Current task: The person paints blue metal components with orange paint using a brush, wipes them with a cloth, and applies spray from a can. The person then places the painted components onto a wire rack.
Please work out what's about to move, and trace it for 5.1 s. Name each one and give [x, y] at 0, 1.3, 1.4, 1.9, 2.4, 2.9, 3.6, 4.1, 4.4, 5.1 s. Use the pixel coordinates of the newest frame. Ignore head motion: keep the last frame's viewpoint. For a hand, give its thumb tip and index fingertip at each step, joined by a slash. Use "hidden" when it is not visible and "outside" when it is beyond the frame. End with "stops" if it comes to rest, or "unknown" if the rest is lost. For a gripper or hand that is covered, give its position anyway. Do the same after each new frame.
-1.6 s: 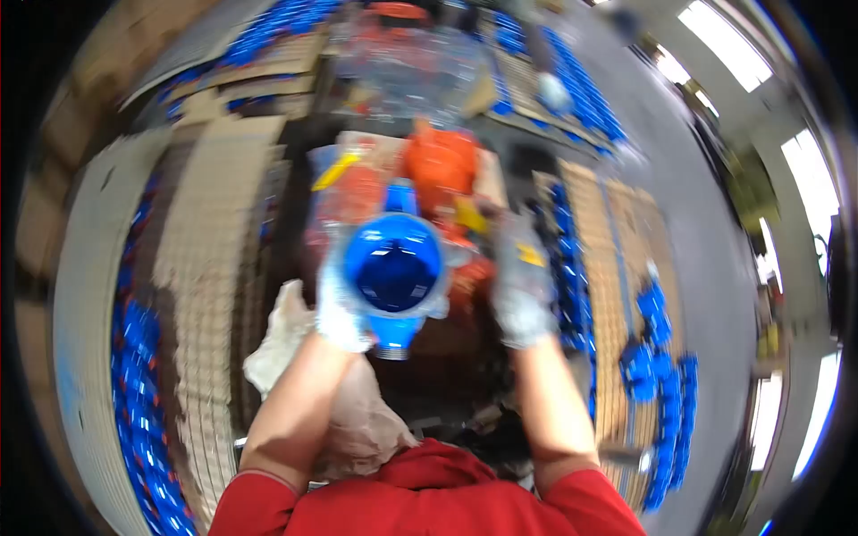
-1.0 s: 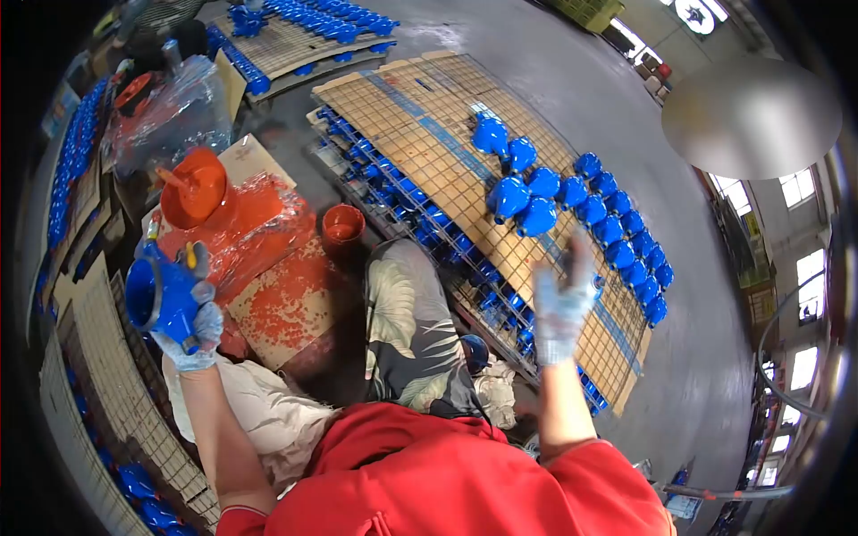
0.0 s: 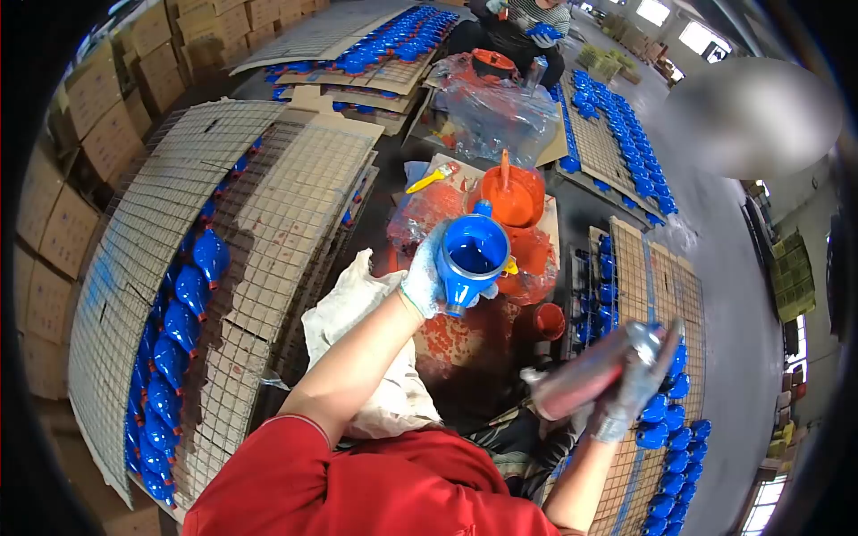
blue metal valve housing: [472, 259] [468, 259] [467, 254] [486, 262] [504, 297] [479, 310] [494, 363] [480, 318] [447, 263] [548, 338]
wide yellow-handled paintbrush: [511, 267] [506, 265] [505, 261] [526, 271] [547, 313] [527, 318] [534, 300] [641, 293] [630, 342] [632, 404]
silver spray can: [595, 371] [584, 345] [621, 346] [655, 379] stops
left hand: [440, 214]/[493, 231] [449, 220]/[496, 240] [445, 220]/[491, 237] [466, 229]/[509, 240] [479, 245]/[518, 260] [463, 252]/[498, 275] [511, 309]/[540, 338] [471, 269]/[508, 304] [427, 225]/[485, 246] [541, 301]/[564, 330]
right hand: [628, 349]/[670, 325] [623, 317]/[645, 297] [656, 324]/[672, 310] [670, 368]/[689, 372] [556, 322]/[574, 287] [503, 310]/[506, 283] [502, 346]/[513, 313] [650, 301]/[646, 285] [619, 348]/[626, 334] [607, 416]/[622, 401]

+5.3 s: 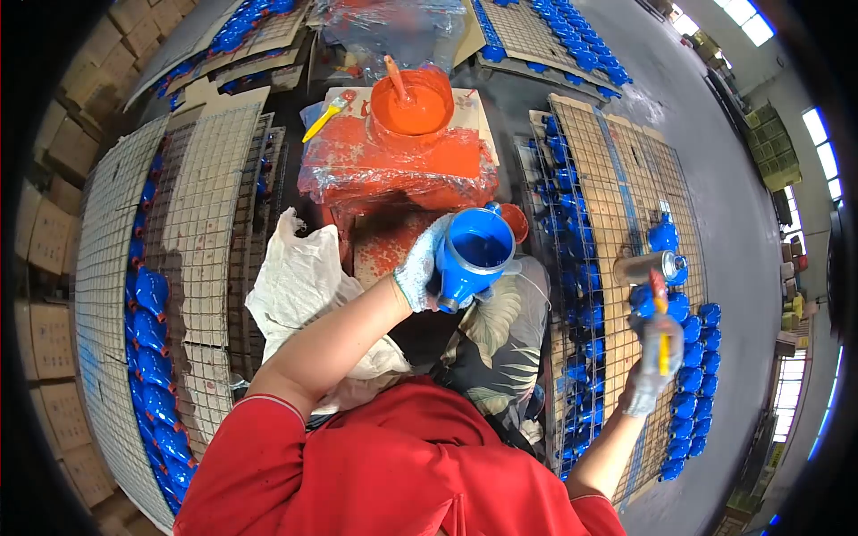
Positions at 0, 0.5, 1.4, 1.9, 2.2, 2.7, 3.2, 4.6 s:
blue metal valve housing: [475, 252] [405, 234] [306, 193] [332, 228] [372, 296] [387, 326] [369, 309] [352, 276]
wide yellow-handled paintbrush: [661, 315] [606, 176] [456, 127] [509, 176] [530, 226] [524, 263] [512, 230] [461, 326]
left hand: [449, 209]/[496, 233] [369, 184]/[440, 199] [258, 182]/[313, 159] [304, 245]/[340, 197] [396, 355]/[335, 248] [401, 366]/[362, 299] [386, 349]/[341, 280] [382, 325]/[328, 245]
right hand: [650, 330]/[658, 313] [642, 193]/[610, 163] [464, 115]/[466, 118] [535, 181]/[524, 160] [553, 231]/[561, 201] [523, 263]/[540, 236] [515, 247]/[531, 219] [455, 357]/[474, 316]

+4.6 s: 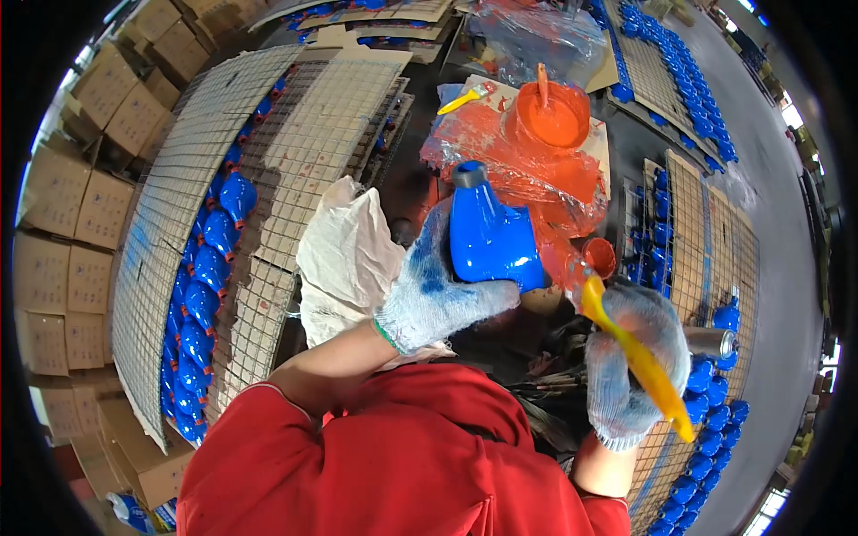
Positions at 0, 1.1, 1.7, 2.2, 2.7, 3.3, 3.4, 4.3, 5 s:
blue metal valve housing: [496, 241] [485, 274] [505, 304] [486, 300] [502, 292] [514, 276] [514, 288] [487, 303] [512, 261]
wide yellow-handled paintbrush: [599, 311] [625, 268] [590, 250] [602, 283] [615, 258] [612, 252] [603, 246] [620, 291] [647, 278]
left hand: [512, 294]/[477, 207] [473, 244]/[512, 251] [485, 341]/[517, 279] [480, 271]/[501, 252] [459, 234]/[515, 270] [518, 305]/[511, 238] [514, 318]/[519, 248] [476, 256]/[516, 273] [505, 311]/[495, 212]
right hand: [586, 337]/[611, 306] [626, 287]/[637, 263] [580, 240]/[582, 249] [598, 297]/[607, 281] [626, 270]/[633, 252] [608, 242]/[608, 242] [595, 236]/[596, 244] [620, 309]/[631, 294] [659, 286]/[665, 267]

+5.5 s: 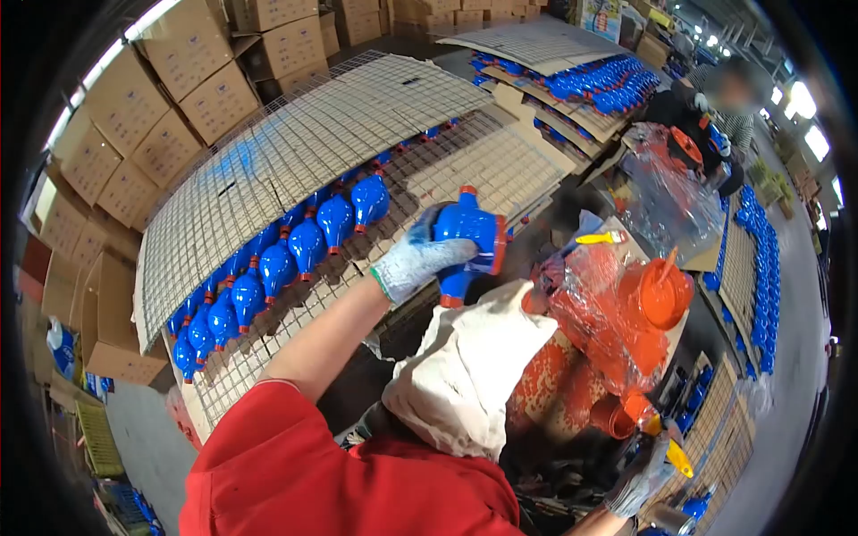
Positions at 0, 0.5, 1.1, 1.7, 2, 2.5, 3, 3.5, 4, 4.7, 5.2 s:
blue metal valve housing: [466, 245] [416, 170] stops
wide yellow-handled paintbrush: [657, 431] [656, 413] [643, 400] [635, 380] [623, 379] [652, 396] [669, 433] outside outside [649, 502] [622, 374]
left hand: [477, 246]/[461, 211] [430, 183]/[400, 154] [384, 203]/[360, 169] [481, 229]/[478, 213] [598, 380]/[597, 379] [623, 419]/[627, 411] [646, 449]/[645, 440] outside outside [631, 518]/[629, 521] [612, 384]/[616, 385]
right hand: [668, 437]/[669, 425] [656, 410]/[661, 403] [643, 380]/[647, 373] [629, 386]/[640, 374] [605, 397]/[639, 372] outside outside outside outside outside [510, 527]/[511, 528]

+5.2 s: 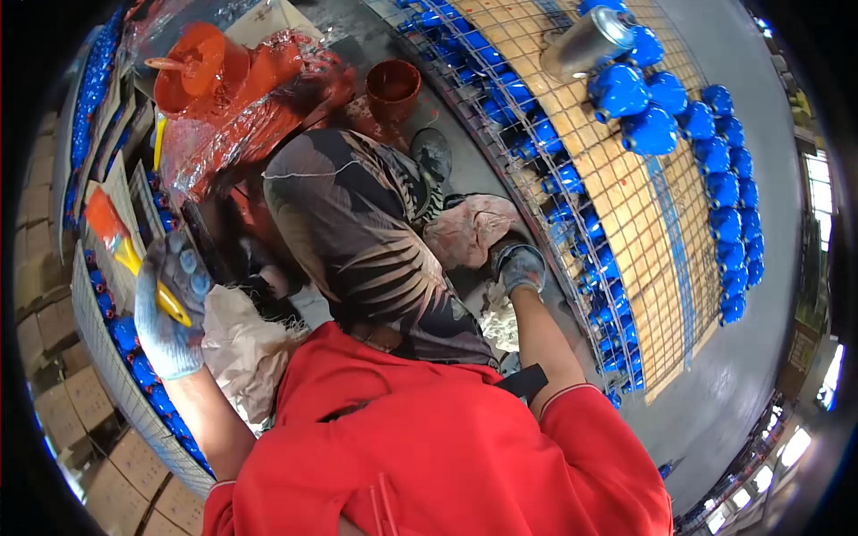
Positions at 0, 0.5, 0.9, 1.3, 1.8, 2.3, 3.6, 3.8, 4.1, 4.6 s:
wide yellow-handled paintbrush: [131, 259] [129, 264] [107, 346] [139, 445] [165, 423] [162, 382] stops
small stained white rag: [501, 319] [523, 311] [535, 349] [189, 475] [116, 378] [130, 352] [130, 360] [130, 359] [130, 364] [127, 357]
left hand: [145, 267]/[163, 236] [141, 272]/[155, 244] [118, 348]/[122, 323] [142, 444]/[138, 424] [165, 422]/[165, 409] [162, 386]/[164, 375] stops
right hand: [509, 257]/[514, 254] [538, 281]/[536, 270] [562, 312]/[558, 301] [150, 307]/[156, 289] [103, 350]/[95, 353] [123, 340]/[122, 348] [122, 351]/[123, 356] [122, 348]/[124, 356] [120, 351]/[122, 361] [115, 341]/[116, 347]

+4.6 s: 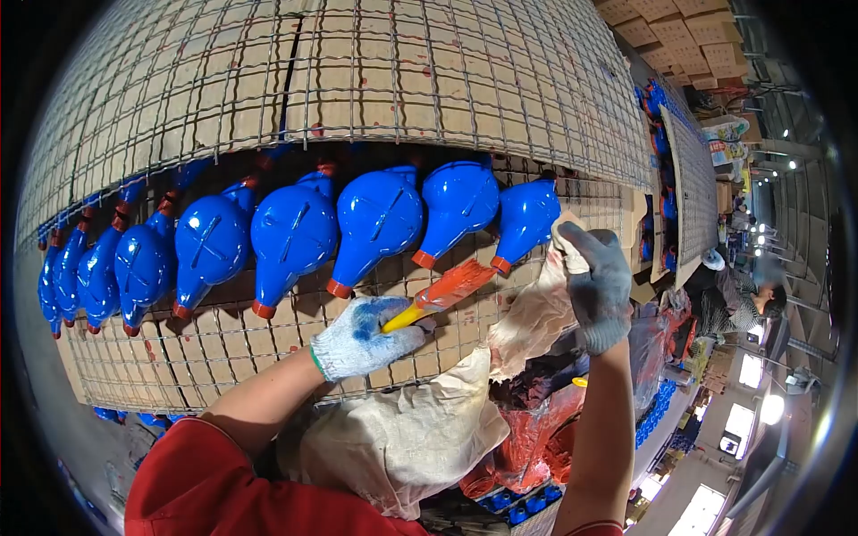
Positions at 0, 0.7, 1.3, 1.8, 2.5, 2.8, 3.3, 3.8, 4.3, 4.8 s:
wide yellow-handled paintbrush: [422, 306] [423, 305] [421, 305] [475, 358] outside outside outside outside outside outside
small stained white rag: [536, 303] [522, 304] [535, 328] outside outside outside outside stops
left hand: [425, 337]/[433, 317] [427, 339]/[430, 323] [424, 340]/[428, 323] [476, 400]/[475, 389] outside outside outside outside outside outside/[473, 535]
right hand: [570, 252]/[562, 229] [545, 259]/[537, 226] [560, 291]/[557, 267] outside/[628, 524] outside outside outside outside outside outside

